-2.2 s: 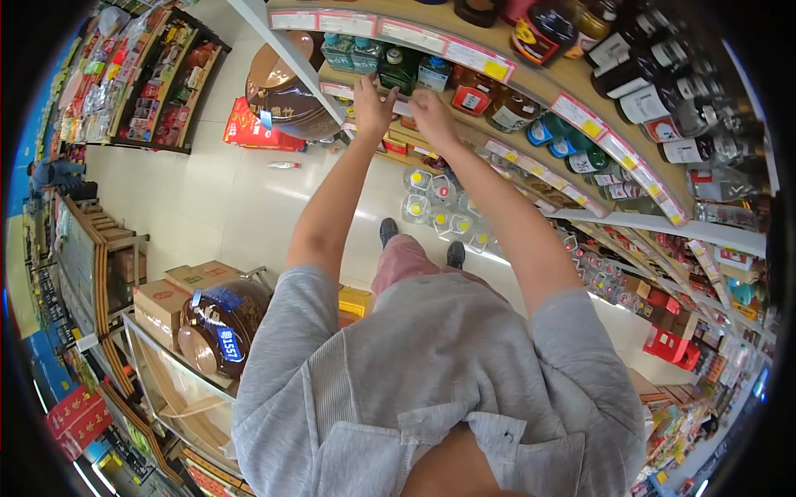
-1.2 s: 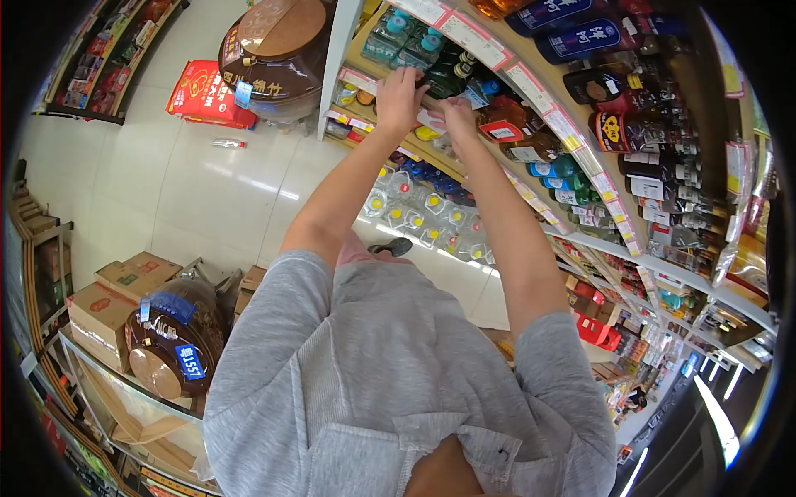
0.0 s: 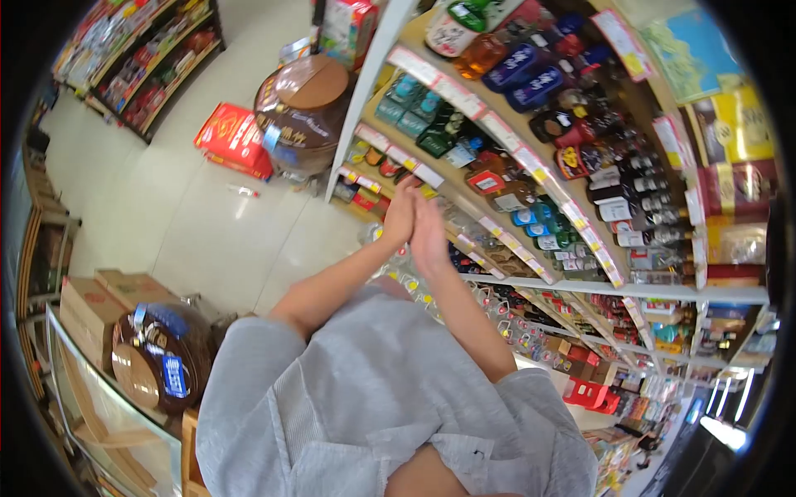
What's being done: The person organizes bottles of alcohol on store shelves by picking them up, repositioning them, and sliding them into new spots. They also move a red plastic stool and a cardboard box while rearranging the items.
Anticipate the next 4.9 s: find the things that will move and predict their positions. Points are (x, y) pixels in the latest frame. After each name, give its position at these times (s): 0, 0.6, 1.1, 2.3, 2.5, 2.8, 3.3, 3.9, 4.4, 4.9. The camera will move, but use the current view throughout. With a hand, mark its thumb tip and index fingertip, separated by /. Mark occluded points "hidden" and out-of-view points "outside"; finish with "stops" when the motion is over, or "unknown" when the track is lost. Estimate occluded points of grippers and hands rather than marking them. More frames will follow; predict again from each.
left hand: (410, 188)/(412, 178) (484, 172)/(479, 148) (480, 65)/(452, 4) (447, 73)/(444, 21) (426, 96)/(432, 56) (409, 128)/(421, 102) (480, 185)/(493, 169) (605, 220)/(620, 190) (610, 213)/(620, 181) (611, 208)/(623, 182)
right hand: (424, 202)/(410, 188) (458, 219)/(466, 203) (489, 234)/(502, 218) (571, 154)/(604, 168) (569, 160)/(603, 172) (567, 159)/(600, 171) (593, 193)/(613, 189) (613, 228)/(629, 224) (609, 229)/(628, 222) (657, 239)/(659, 240)

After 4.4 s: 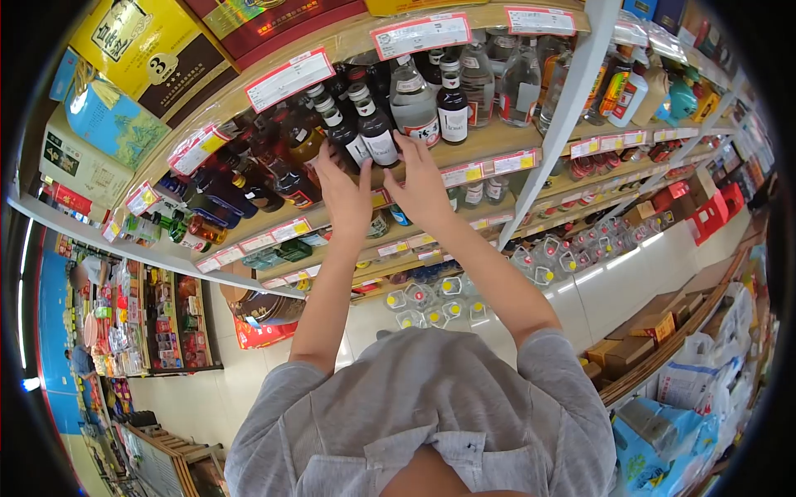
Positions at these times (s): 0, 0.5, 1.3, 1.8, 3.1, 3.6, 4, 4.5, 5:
dark bottle with white label: (453, 113) (452, 116) (401, 232) (394, 271) (424, 117) (418, 123) stops
clear bottle with red and white label: (415, 114) (415, 114) (415, 114) (415, 116) (464, 122) stops
left hand: (371, 161)/(327, 141) (359, 163)/(319, 144) (424, 256)/(397, 223) (410, 293)/(387, 255) (443, 130)/(411, 115) (449, 173)/(406, 137) (407, 196)/(365, 166) (407, 191)/(365, 161) (404, 191)/(365, 159)
right hand: (388, 173)/(398, 135) (441, 93)/(460, 80) (408, 198)/(411, 175) (388, 78)/(420, 66) (451, 76)/(476, 69) (414, 104)/(402, 84) (409, 92)/(414, 75) (390, 66)/(395, 49) (385, 61)/(389, 44)

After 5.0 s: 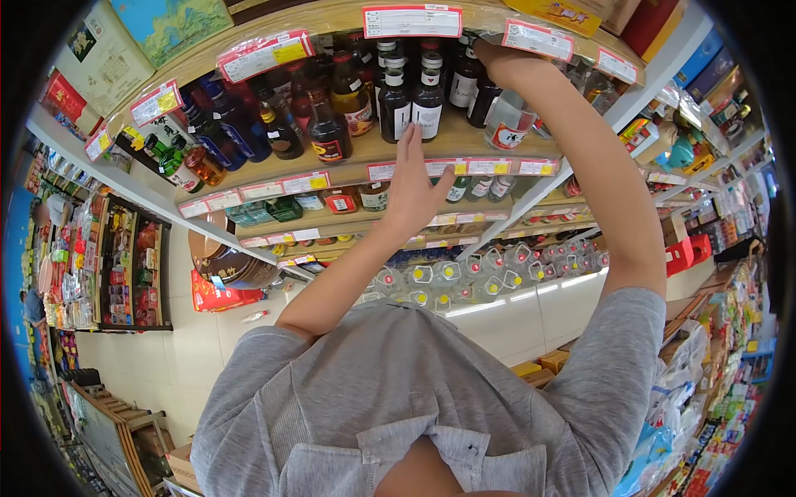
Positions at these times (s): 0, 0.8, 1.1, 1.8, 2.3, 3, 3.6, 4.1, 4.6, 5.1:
dark bottle with white label: (427, 109) (458, 108) (460, 96) (451, 115) hidden hidden hidden hidden hidden hidden
dark bottle with white label: (394, 112) (394, 112) (394, 112) (399, 112) (464, 115) (471, 125) stops
dark bottle with white label: hidden hidden hidden (378, 95) (378, 95) (378, 95) (408, 111) (447, 116) (444, 122) (444, 122)
yellow liquor bottle: (353, 104) (353, 104) (353, 104) (353, 104) (353, 104) (353, 104) (353, 104) (353, 104) (353, 104) (382, 107)
left hand: (450, 167)/(416, 127) (439, 166)/(408, 123) (417, 145)/(376, 109) (418, 147)/(379, 110) (464, 157)/(444, 117) (471, 168)/(464, 128) (318, 131)/(288, 109) (328, 111)/(309, 101) stops
right hand: (469, 44)/(475, 31) (445, 67)/(463, 54) (453, 57)/(468, 42) (389, 73)/(411, 51) (464, 79)/(476, 59) (403, 57)/(415, 36) (408, 60)/(421, 54) (443, 69)/(455, 53) (365, 68)/(383, 24) (359, 66)/(374, 53)

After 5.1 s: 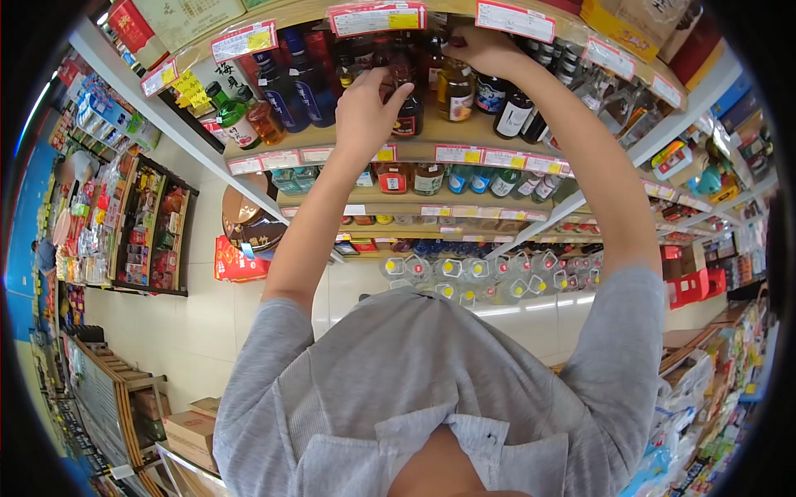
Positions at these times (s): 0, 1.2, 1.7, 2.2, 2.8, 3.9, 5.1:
dark bottle with orange and black label: (405, 112) (356, 123) (390, 94) stops
red liquor bottle: hidden (394, 85) (429, 91) (430, 91) (428, 91) (429, 86) (434, 90)
left hand: (410, 87)/(392, 77) (352, 89)/(334, 74) (397, 63)/(376, 59) (397, 66)/(376, 53) (398, 51)/(388, 36) (432, 138)/(412, 103) (418, 130)/(398, 102)
right hand: (442, 51)/(454, 42) (382, 47)/(385, 26) (421, 53)/(430, 40) (422, 54)/(430, 42) (424, 51)/(430, 37) (457, 138)/(463, 126) (431, 56)/(441, 35)

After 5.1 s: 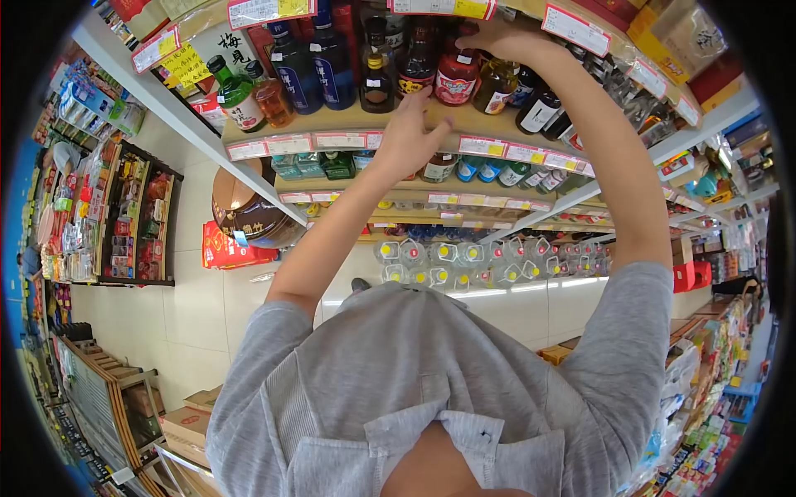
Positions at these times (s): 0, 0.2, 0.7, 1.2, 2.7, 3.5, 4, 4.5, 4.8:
left hand: (448, 121)/(426, 89) (467, 123)/(443, 86) (441, 122)/(412, 87) (435, 113)/(406, 93) (507, 313)/(506, 316) (585, 334)/(585, 327) (636, 344)/(646, 329) (664, 323)/(674, 316) (673, 314)/(680, 307)
right hand: (460, 43)/(469, 22) (462, 43)/(471, 22) (485, 127)/(492, 107) (495, 101)/(485, 96) (523, 338)/(499, 316) (578, 360)/(591, 335) (637, 336)/(643, 325) (665, 318)/(666, 316) (681, 307)/(680, 307)

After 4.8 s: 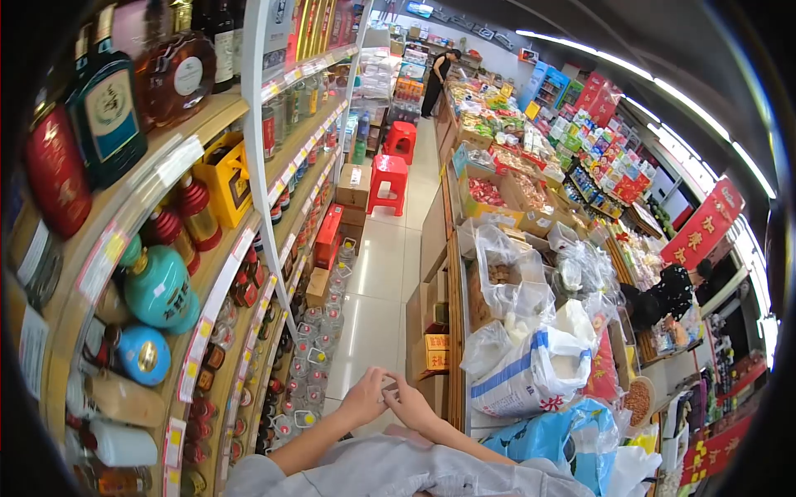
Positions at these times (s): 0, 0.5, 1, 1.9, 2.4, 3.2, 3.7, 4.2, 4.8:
left hand: (392, 398)/(388, 375) (382, 360)/(379, 343) (420, 263)/(414, 251) (400, 203)/(401, 194) (373, 195)/(368, 189) (352, 161)/(339, 157) (379, 174)/(366, 173) stops
right hand: (383, 395)/(387, 375) (376, 357)/(374, 345) (413, 263)/(407, 257) (399, 197)/(396, 198) (370, 190)/(366, 190) (348, 149)/(340, 141) (329, 139)/(332, 128) (325, 156)/(321, 147) (311, 153)/(311, 144)

